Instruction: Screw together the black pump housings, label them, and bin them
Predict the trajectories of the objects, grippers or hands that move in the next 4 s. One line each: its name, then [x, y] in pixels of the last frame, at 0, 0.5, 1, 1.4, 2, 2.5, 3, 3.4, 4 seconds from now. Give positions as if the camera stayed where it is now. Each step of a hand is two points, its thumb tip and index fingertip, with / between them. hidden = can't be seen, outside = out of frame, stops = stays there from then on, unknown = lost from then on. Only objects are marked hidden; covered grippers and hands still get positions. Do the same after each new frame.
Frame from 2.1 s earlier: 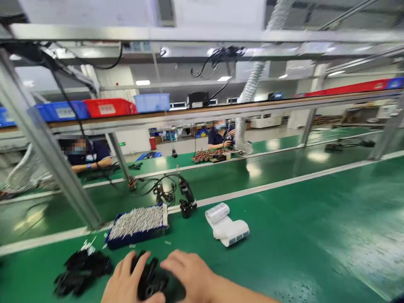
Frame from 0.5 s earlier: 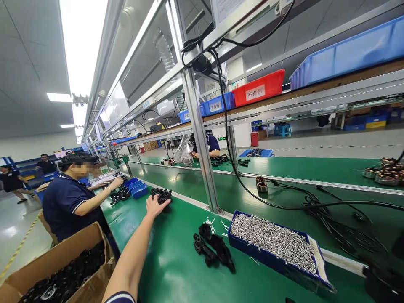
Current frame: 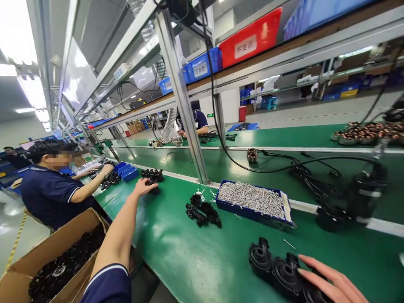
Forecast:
pair of black pump housings: [150, 185] [161, 213] [227, 246] [234, 238] [236, 235] [273, 246] [254, 245] stops
row of four black pump housings: [292, 278] [292, 278] [297, 283] [274, 265] [291, 268] [312, 280] [300, 276] stops
left hand: [155, 182]/[149, 182] [166, 209]/[157, 207] [216, 266]/[219, 227] [241, 265]/[231, 227] [233, 252]/[227, 221] [264, 262]/[279, 247] [254, 199]/[262, 197] [256, 203]/[263, 204] unknown

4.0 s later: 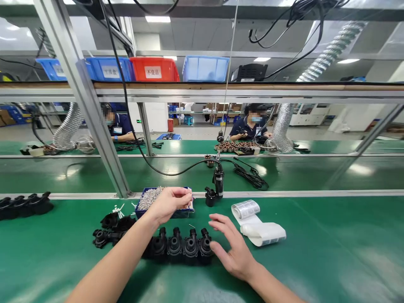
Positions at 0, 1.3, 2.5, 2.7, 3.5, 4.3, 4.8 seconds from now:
pinch of small silver screws: hidden [207, 224] [204, 236] [202, 236] [213, 234] [203, 254] [200, 254]
right hand: [214, 241]/[208, 225] [213, 236]/[206, 233] [214, 249]/[211, 251] [214, 253]/[208, 252] [214, 237]/[209, 235] [209, 249]/[205, 250] [208, 251]/[203, 250]

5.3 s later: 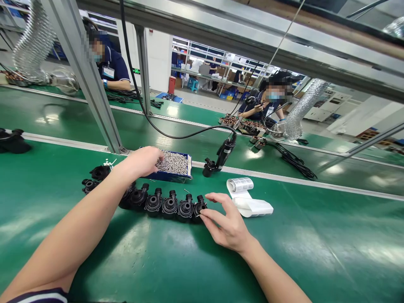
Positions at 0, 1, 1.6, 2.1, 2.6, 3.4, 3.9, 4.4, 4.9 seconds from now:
pinch of small silver screws: hidden hidden hidden hidden [190, 171] [182, 190] [184, 199] [185, 200] hidden
left hand: [154, 169]/[161, 162] [175, 176]/[180, 171] [176, 172]/[180, 174] [172, 166]/[178, 170] [194, 169]/[190, 163] [188, 188]/[193, 178] [183, 201]/[193, 187] [183, 201]/[193, 191] [180, 189]/[188, 183]
right hand: [206, 213]/[201, 212] [190, 187]/[191, 189] [195, 190]/[194, 192] [193, 201]/[193, 201] [189, 180]/[193, 181] [200, 186]/[190, 187] [197, 217]/[195, 220] [196, 217]/[192, 222] [191, 217]/[194, 219]

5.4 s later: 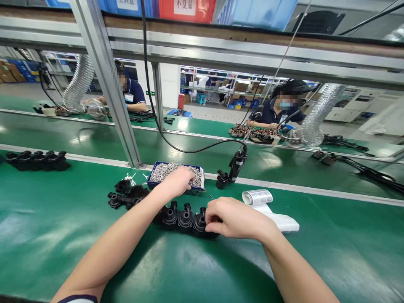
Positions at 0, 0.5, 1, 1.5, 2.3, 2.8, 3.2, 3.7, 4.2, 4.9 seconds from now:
pinch of small silver screws: hidden [194, 177] [202, 182] [196, 182] [192, 179] [192, 180] [194, 180] [199, 182] [192, 183] [191, 185]
left hand: [187, 187]/[191, 185] [198, 177]/[193, 178] [207, 186]/[199, 183] [201, 187]/[193, 184] [199, 181]/[191, 179] [200, 182]/[191, 180] [202, 184]/[192, 182] [205, 188]/[196, 185] [195, 188]/[190, 181] [194, 190]/[191, 184]
right hand: [210, 228]/[214, 232] [206, 190]/[204, 189] [201, 185]/[202, 180] [202, 187]/[201, 188] [202, 218]/[203, 222] [198, 223]/[199, 230] [196, 228]/[195, 227] [202, 183]/[199, 184] [195, 207]/[192, 212] [197, 207]/[193, 211]

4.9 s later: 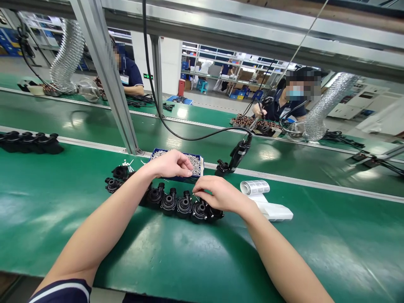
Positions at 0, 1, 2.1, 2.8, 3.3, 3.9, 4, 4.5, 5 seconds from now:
pinch of small silver screws: [191, 173] [190, 174] [190, 180] [170, 179] [167, 185] [166, 188] [166, 188] [166, 191] hidden
left hand: [194, 178]/[191, 172] [191, 176]/[190, 172] [189, 187]/[187, 182] [171, 179]/[175, 176] [165, 184]/[175, 179] [166, 186]/[175, 180] [165, 186]/[175, 181] [163, 187]/[177, 183] [162, 188]/[176, 185]
right hand: [197, 194]/[193, 199] [187, 202]/[177, 196] [193, 181]/[188, 179] [183, 194]/[183, 194] [184, 193]/[183, 196] [188, 191]/[188, 195] [188, 191]/[188, 194] [192, 191]/[183, 191] [192, 199]/[201, 198]

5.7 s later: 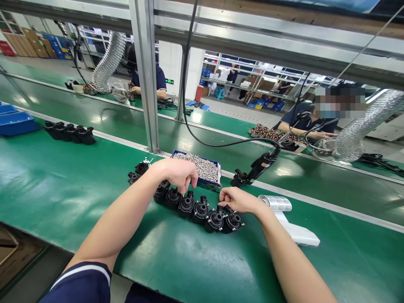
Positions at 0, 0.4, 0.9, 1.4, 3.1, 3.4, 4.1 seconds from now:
left hand: [180, 192]/[191, 191] [182, 194]/[192, 189] [189, 170]/[191, 165] [189, 169]/[190, 164] unknown
right hand: [220, 204]/[222, 205] [227, 199]/[228, 202] [200, 193]/[188, 187] [197, 196]/[189, 185] unknown

